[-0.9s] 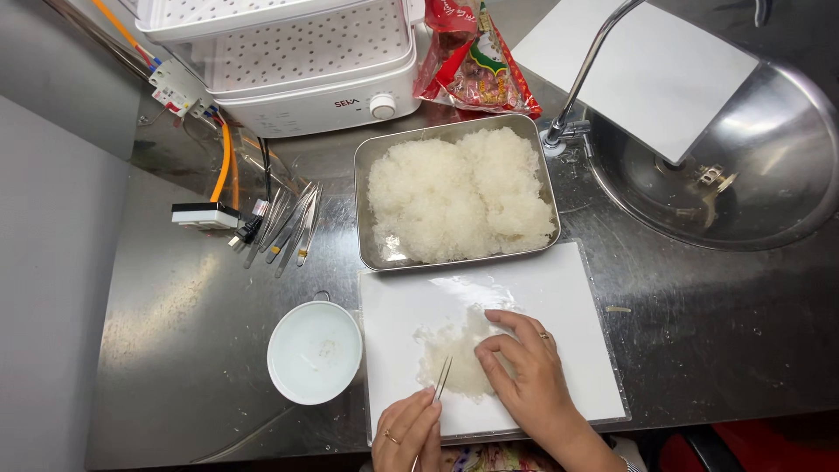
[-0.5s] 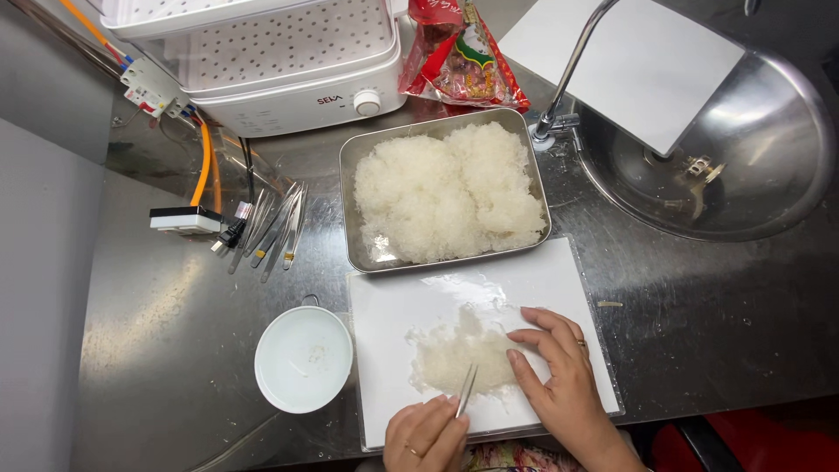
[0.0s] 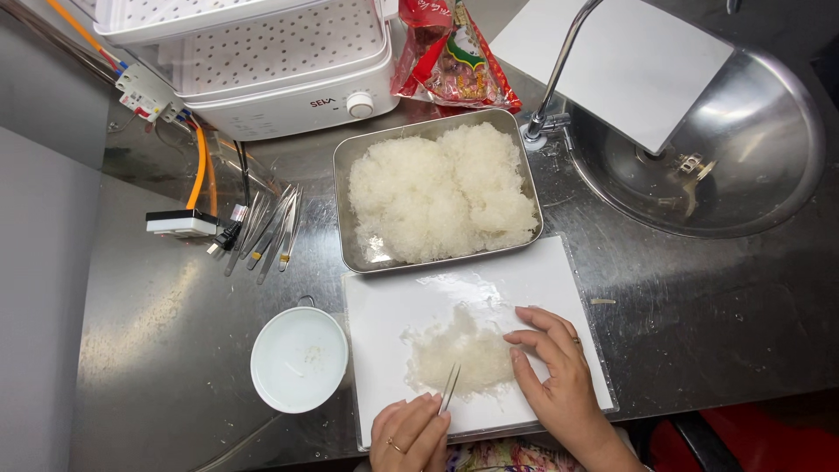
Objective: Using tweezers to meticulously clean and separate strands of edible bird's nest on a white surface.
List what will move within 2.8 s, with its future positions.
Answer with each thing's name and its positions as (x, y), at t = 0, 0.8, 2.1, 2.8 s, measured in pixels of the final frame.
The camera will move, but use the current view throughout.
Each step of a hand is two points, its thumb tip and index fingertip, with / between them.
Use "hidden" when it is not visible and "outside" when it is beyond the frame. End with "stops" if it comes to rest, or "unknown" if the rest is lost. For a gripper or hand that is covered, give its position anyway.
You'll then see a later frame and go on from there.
right hand: (516, 351)/(507, 340) (510, 357)/(505, 346) (468, 387)/(455, 375) (491, 363)/(488, 365)

